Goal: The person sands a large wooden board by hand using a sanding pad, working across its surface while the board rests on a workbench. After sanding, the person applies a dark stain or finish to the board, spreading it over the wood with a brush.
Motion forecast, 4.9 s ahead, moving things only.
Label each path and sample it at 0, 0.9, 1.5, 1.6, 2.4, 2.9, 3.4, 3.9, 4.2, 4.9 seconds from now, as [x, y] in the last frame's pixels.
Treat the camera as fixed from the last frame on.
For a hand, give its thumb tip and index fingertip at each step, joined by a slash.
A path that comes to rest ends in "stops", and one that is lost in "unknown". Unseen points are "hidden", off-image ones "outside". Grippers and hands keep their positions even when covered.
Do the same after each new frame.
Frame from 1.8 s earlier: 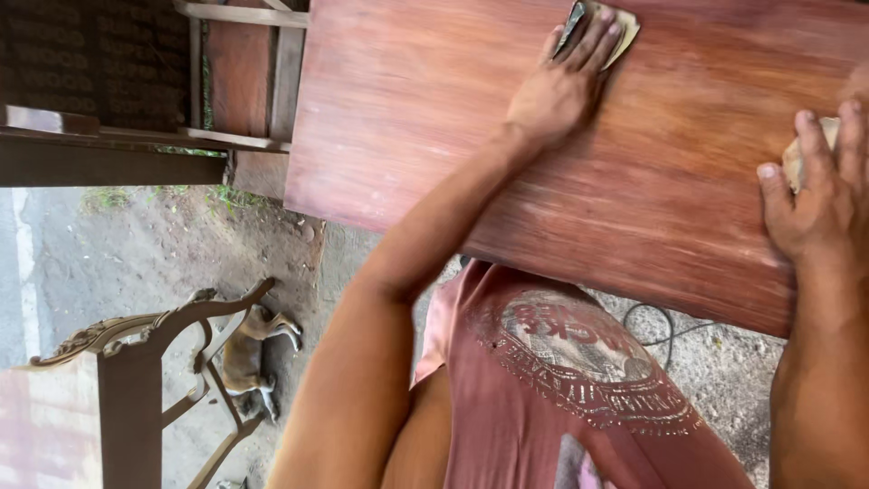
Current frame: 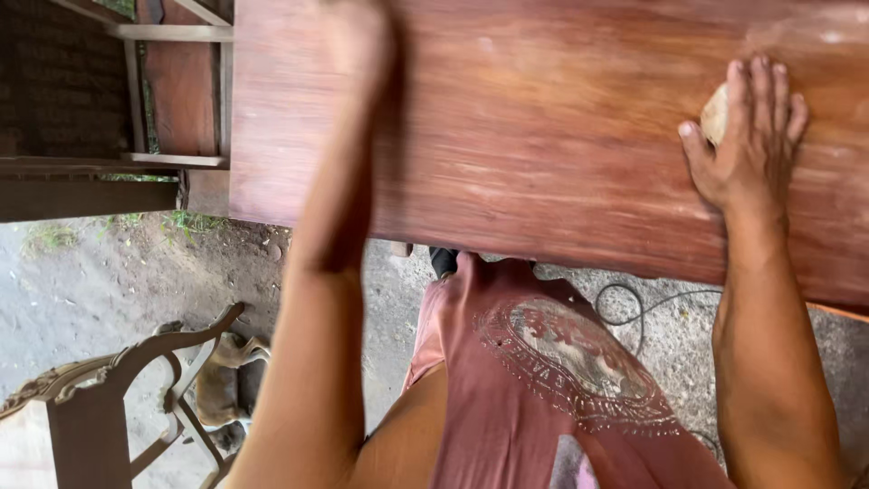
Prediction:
dark sanding pad with yellowish sandpaper: hidden [606, 196] [723, 115] [725, 117] [776, 56] outside [627, 4] [773, 2] outside [713, 52]
left hand: [382, 16]/outside [583, 176]/[589, 171] [543, 24]/outside [549, 25]/outside [530, 34]/outside [530, 32]/outside [510, 7]/outside [550, 12]/outside [543, 8]/outside [552, 18]/outside
right hand: [682, 127]/[739, 68] [617, 198]/[610, 168] [694, 134]/[698, 122] [722, 133]/[725, 118] [752, 71]/[765, 45] [832, 71]/[861, 44] [610, 25]/outside [692, 27]/outside [835, 57]/[858, 26] [696, 82]/[703, 59]

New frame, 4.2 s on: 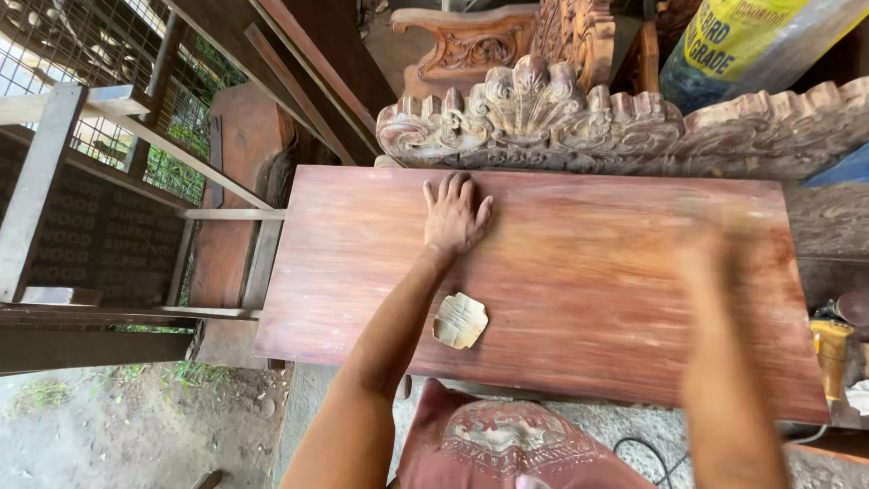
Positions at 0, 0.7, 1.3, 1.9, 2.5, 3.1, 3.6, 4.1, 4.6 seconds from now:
dark sanding pad with yellowish sandpaper: [720, 220] [614, 223] [786, 251] [763, 276] [663, 316] [553, 363] [582, 351] [523, 352] [515, 376]
worn cream-backed sandpaper piece: [460, 321] [460, 321] [460, 321] [460, 321] [460, 321] [460, 321] [424, 318] [481, 350] [553, 390]
left hand: [491, 201]/[471, 182] [498, 207]/[470, 181] [491, 215]/[466, 187] [489, 212]/[461, 187] [483, 208]/[460, 184] [477, 362]/[469, 294] [446, 308]/[436, 286] [476, 337]/[520, 322] [489, 365]/[509, 344]
right hand: [695, 225]/[702, 207] [609, 242]/[610, 228] [744, 249]/[745, 238] [716, 270]/[727, 266] [666, 334]/[669, 304] [548, 388]/[543, 363] [591, 365]/[581, 350] [526, 356]/[533, 339] [535, 381]/[541, 346]

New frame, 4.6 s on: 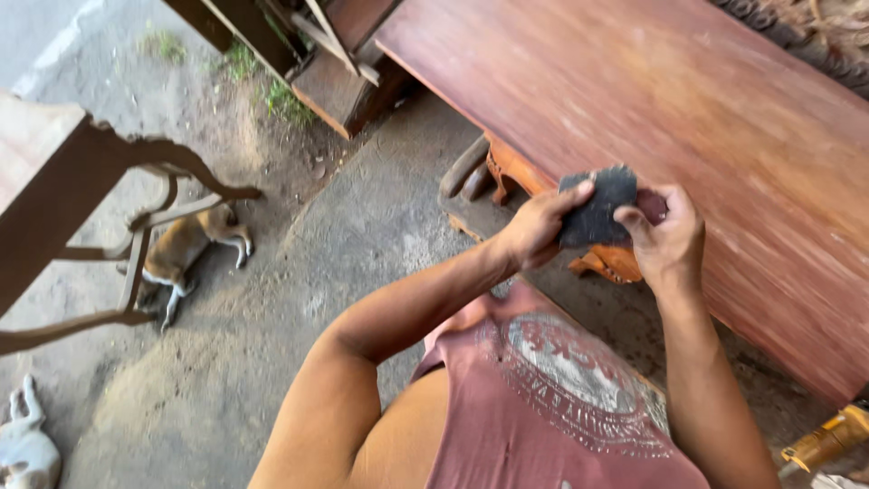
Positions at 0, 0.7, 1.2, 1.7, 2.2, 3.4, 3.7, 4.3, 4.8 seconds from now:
dark sanding pad with yellowish sandpaper: [597, 206] [705, 257] [717, 272] [704, 231] [706, 248] [569, 145] [545, 138] [418, 76] [426, 59]
worn cream-backed sandpaper piece: [652, 205] [716, 166] [752, 143] [751, 148] [754, 149] [787, 183] [795, 188] stops
left hand: [584, 180]/[610, 182] [691, 285]/[720, 254] [684, 285]/[709, 258] [675, 240]/[704, 220] [669, 258]/[710, 237] [535, 157]/[566, 134] [505, 139]/[529, 115] [437, 114]/[458, 90] [443, 87]/[456, 54]
right hand: [622, 210]/[641, 199] [724, 144]/[745, 112] [722, 140]/[743, 110] [728, 139]/[748, 110] [730, 140]/[749, 112] [766, 180]/[781, 152] [769, 173]/[786, 149] unknown

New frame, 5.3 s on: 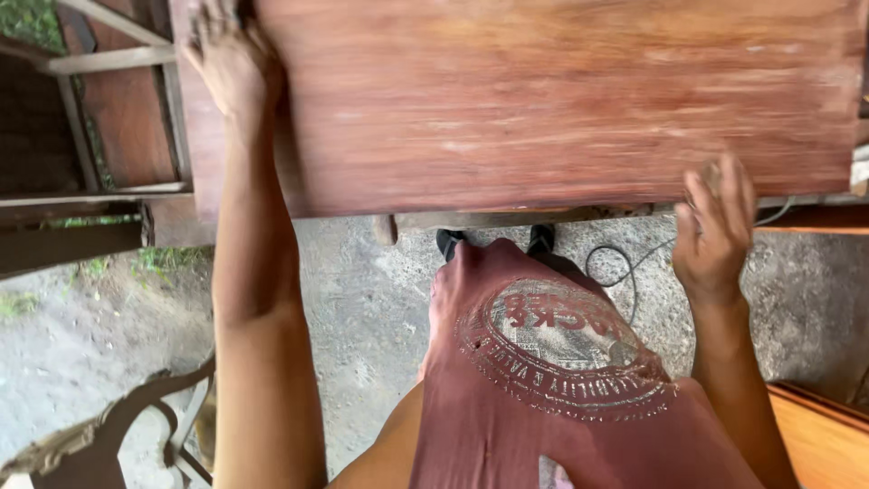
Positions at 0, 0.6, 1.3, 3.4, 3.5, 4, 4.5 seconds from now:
dark sanding pad with yellowish sandpaper: [220, 16] outside [590, 59] hidden hidden hidden hidden
worn cream-backed sandpaper piece: [711, 177] [861, 233] [853, 170] [798, 190] stops
blue cloth: hidden hidden hidden [461, 169] [369, 350] [569, 150] hidden
left hand: [272, 16]/outside outside [782, 76]/[784, 60] [345, 261]/[333, 248] [290, 329]/[304, 296] [506, 208]/[520, 161] [354, 207]/[314, 199]
right hand: [682, 202]/[688, 176] [760, 263]/[784, 239] [791, 170]/[795, 171] [556, 231]/[533, 217] [485, 353]/[454, 352] [622, 195]/[621, 167] unknown

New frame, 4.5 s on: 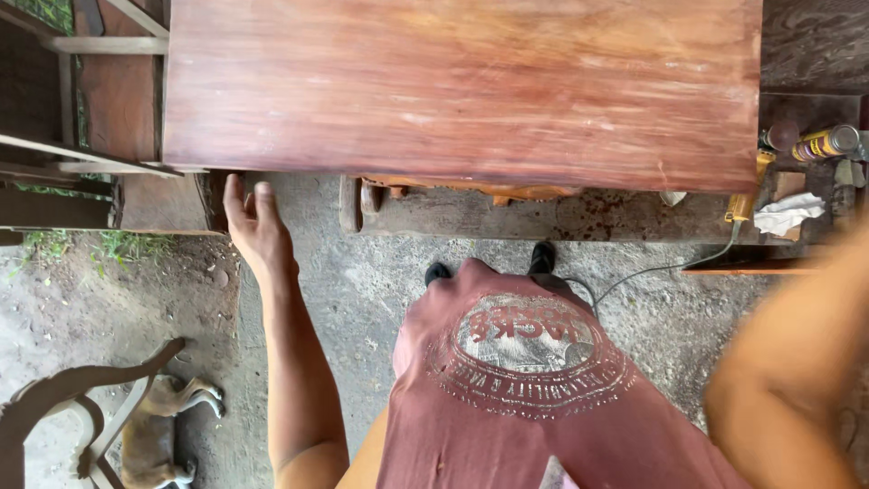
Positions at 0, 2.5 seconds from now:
left hand: [263, 186]/[229, 177] [619, 87]/[587, 39]

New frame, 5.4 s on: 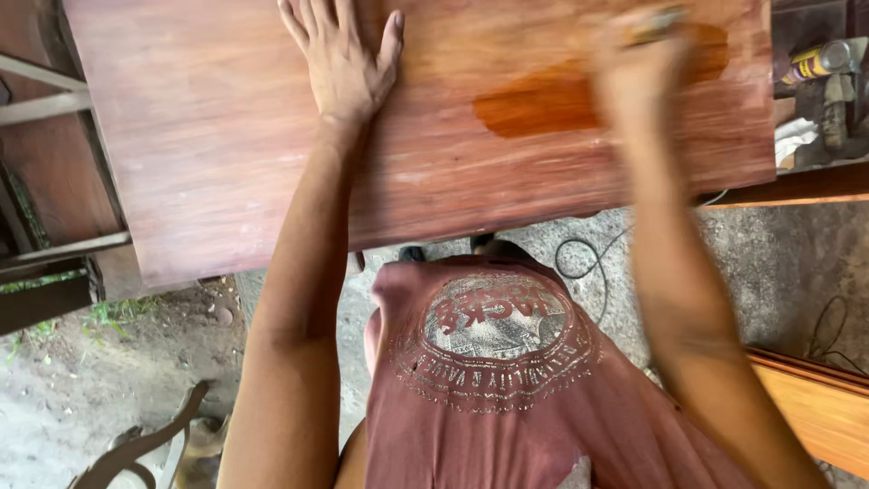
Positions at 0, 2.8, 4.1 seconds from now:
paint brush: [652, 23] [765, 66] [599, 202]
left hand: [398, 14]/outside [399, 33]/outside [397, 31]/outside
right hand: [615, 22]/[616, 30] [659, 57]/[656, 70] [613, 196]/[616, 204]

